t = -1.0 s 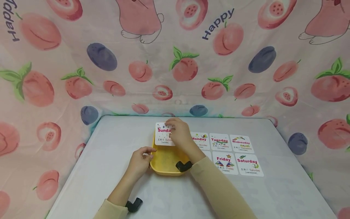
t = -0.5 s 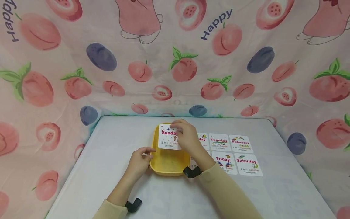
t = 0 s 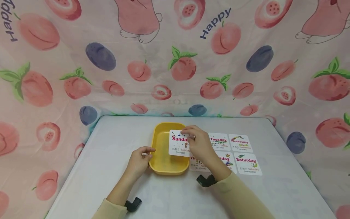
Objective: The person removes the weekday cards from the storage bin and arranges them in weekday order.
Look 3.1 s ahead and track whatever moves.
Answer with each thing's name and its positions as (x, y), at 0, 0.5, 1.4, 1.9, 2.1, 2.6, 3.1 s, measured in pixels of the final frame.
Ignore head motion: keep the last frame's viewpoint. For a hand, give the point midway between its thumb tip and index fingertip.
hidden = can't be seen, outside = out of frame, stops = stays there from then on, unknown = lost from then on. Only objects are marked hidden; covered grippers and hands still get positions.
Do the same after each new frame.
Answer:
white Sunday flashcard: (181, 143) (192, 151) (204, 171) (203, 181) (203, 182) (202, 186) hidden
right hand: (185, 135) (196, 142) (208, 162) (204, 172) (204, 173) (204, 178) unknown

